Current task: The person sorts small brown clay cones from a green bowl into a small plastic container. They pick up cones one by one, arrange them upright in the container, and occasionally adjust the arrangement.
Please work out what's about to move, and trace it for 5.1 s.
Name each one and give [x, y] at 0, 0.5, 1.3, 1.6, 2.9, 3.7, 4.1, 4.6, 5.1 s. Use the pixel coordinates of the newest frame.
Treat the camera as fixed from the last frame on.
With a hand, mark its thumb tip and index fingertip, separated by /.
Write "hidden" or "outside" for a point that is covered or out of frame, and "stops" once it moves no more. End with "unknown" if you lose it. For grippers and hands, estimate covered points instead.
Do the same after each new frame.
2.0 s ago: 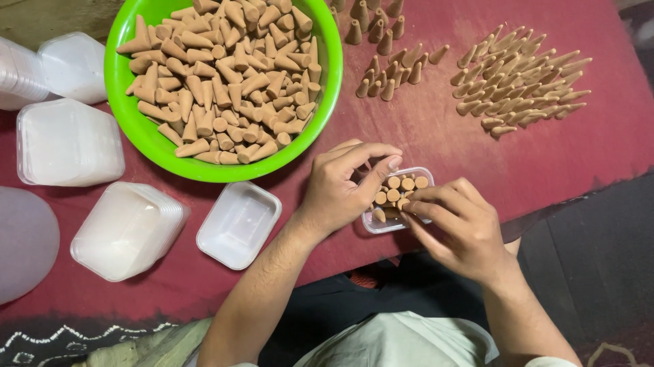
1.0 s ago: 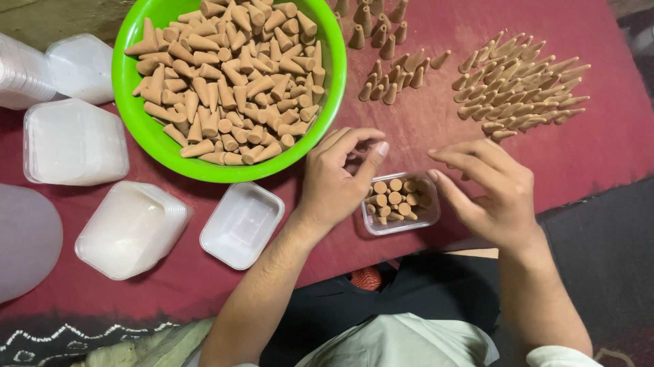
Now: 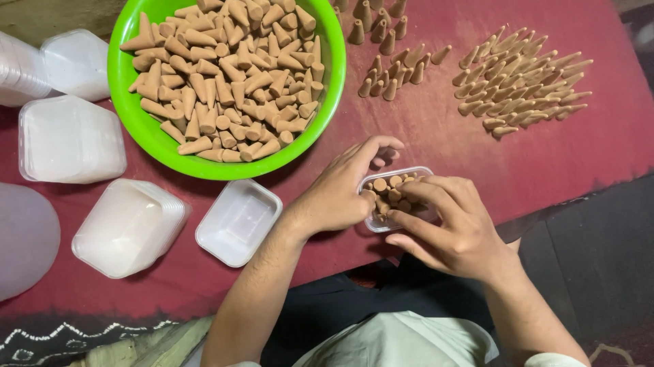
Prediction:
brown clay cone: hidden hidden hidden hidden hidden hidden hidden [442, 201] [419, 207]
brown clay cone: hidden hidden hidden hidden hidden [424, 160] [437, 155] stops
left hand: [364, 202]/[401, 147] [366, 198]/[405, 146] [373, 203]/[404, 140] [376, 206]/[405, 140] [383, 196]/[400, 152] [383, 194]/[402, 154] [384, 192]/[403, 154] [382, 203]/[402, 154] [383, 204]/[404, 154]
right hand: [388, 234]/[394, 215] [384, 227]/[383, 197] [391, 202]/[384, 197] [386, 201]/[382, 197] [398, 75]/[391, 84] [446, 173]/[431, 167] [460, 176]/[442, 159] [432, 208]/[445, 197] [420, 218]/[423, 209]

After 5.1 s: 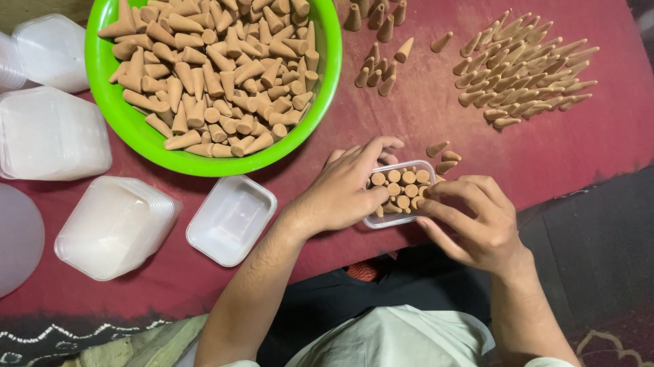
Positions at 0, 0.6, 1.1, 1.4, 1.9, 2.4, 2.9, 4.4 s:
brown clay cone: [451, 156] [451, 156] [451, 163] [472, 173] [451, 210] [398, 206] [389, 207] hidden
right hand: [419, 214]/[422, 205] [461, 170]/[480, 148] [461, 173]/[465, 168] [481, 181]/[499, 181] [451, 224]/[460, 203] [397, 210]/[398, 211] [393, 216]/[394, 211] [380, 211]/[380, 217]

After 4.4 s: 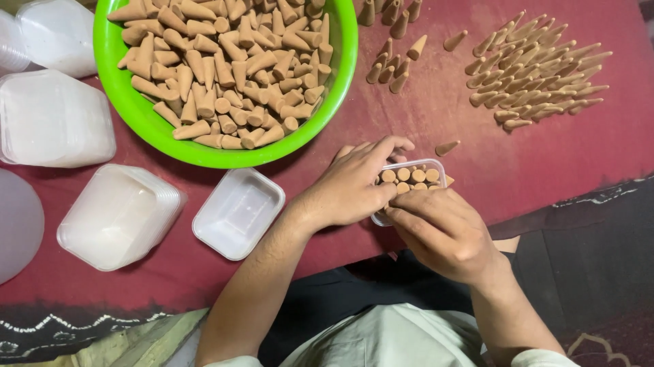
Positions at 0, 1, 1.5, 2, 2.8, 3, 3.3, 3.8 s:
brown clay cone: [446, 149] [467, 153] [409, 215] [383, 215] stops
brown clay cone: [450, 180] [450, 180] [450, 180] [450, 180] hidden hidden hidden [432, 207]
right hand: [390, 208]/[390, 214] [476, 154]/[467, 148] [418, 226]/[409, 214] [384, 218]/[382, 222] [450, 192]/[447, 169] [451, 194]/[453, 184] [449, 200]/[450, 175] [436, 216]/[451, 203]

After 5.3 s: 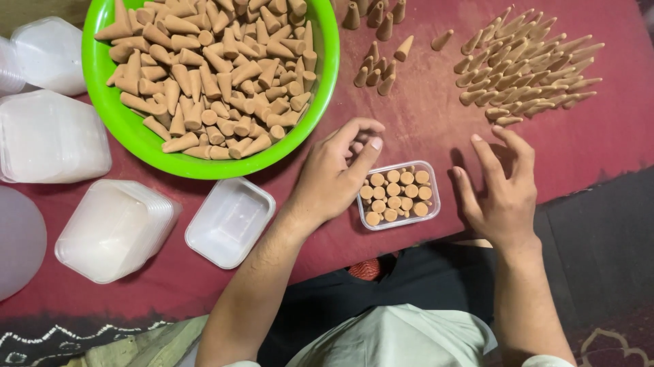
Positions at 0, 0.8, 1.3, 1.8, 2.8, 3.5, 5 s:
handful of brown clay cones: [374, 71] [374, 71] [380, 50] [374, 45] [365, 113] [351, 126] [351, 126]
brown clay cone: [404, 48] [404, 48] [404, 48] [406, 47] [392, 99] [412, 126] [412, 126]
brown clay cone: hidden hidden hidden hidden hidden [397, 198] [433, 198]
left hand: [377, 143]/[383, 135] [380, 126]/[387, 115] [413, 64]/[408, 47] [417, 59]/[395, 55] [398, 114]/[387, 103] [392, 205]/[396, 191] [411, 222]/[422, 211]
right hand: [460, 164]/[474, 139] [454, 179]/[463, 158] [455, 174]/[473, 150] [458, 175]/[472, 153] [459, 172]/[468, 157] [469, 167]/[476, 154] [428, 200]/[431, 197]

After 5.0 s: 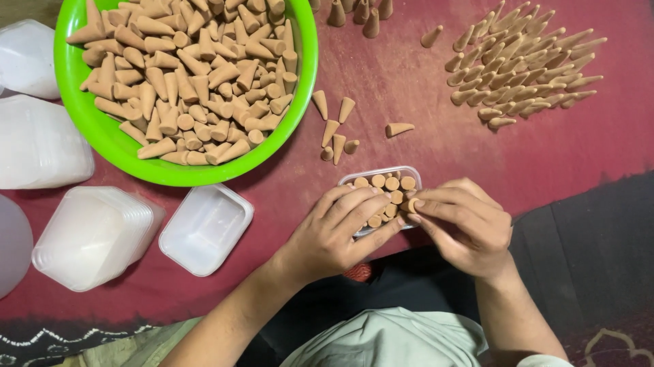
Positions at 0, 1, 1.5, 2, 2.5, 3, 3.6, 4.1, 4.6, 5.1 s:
brown clay cone: [414, 205] [404, 205] [400, 205] [397, 208] [398, 206] [400, 204] [392, 208] hidden hidden hidden
left hand: [390, 230]/[403, 218] [387, 235]/[392, 216] [358, 210]/[351, 170] [385, 220]/[364, 166] [383, 213]/[372, 174] [384, 212]/[372, 172] [380, 213]/[370, 173] [379, 214]/[369, 173] [379, 214]/[369, 173] [380, 220]/[368, 170]
right hand: [408, 207]/[412, 204] [415, 201]/[403, 209] [405, 219]/[401, 214] [415, 213]/[401, 206] [417, 207]/[401, 205] [399, 212]/[409, 209] [408, 207]/[392, 205] [396, 214]/[397, 202] [390, 211]/[405, 203] [397, 205]/[415, 187]

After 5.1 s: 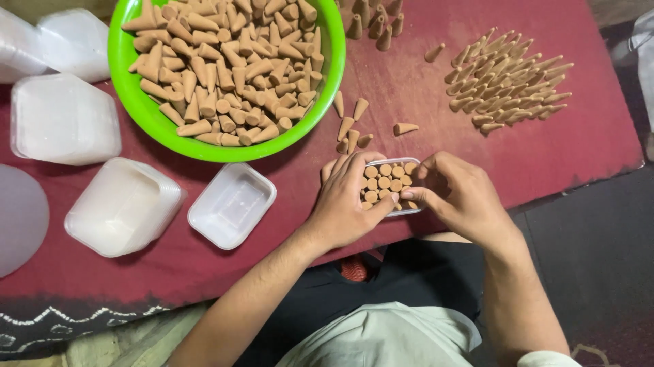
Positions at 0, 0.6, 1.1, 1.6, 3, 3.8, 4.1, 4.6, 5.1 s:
small clear plastic container of cones: [389, 188] [393, 189] [396, 186] [399, 183] [394, 190] [395, 189] [397, 183] [417, 193] [400, 241]
left hand: [393, 203]/[384, 158] [372, 220]/[376, 209] [369, 232]/[375, 212] [405, 217]/[393, 194] [374, 219]/[377, 189] [380, 204]/[366, 154] [392, 219]/[380, 159] [409, 228]/[393, 182] [415, 298]/[389, 208]
right hand: [406, 192]/[422, 177] [406, 208]/[412, 195] [417, 199]/[427, 207] [423, 200]/[413, 195] [406, 210]/[408, 182] [407, 208]/[411, 175] [415, 197]/[425, 162] [424, 220]/[444, 192] [429, 264]/[468, 260]

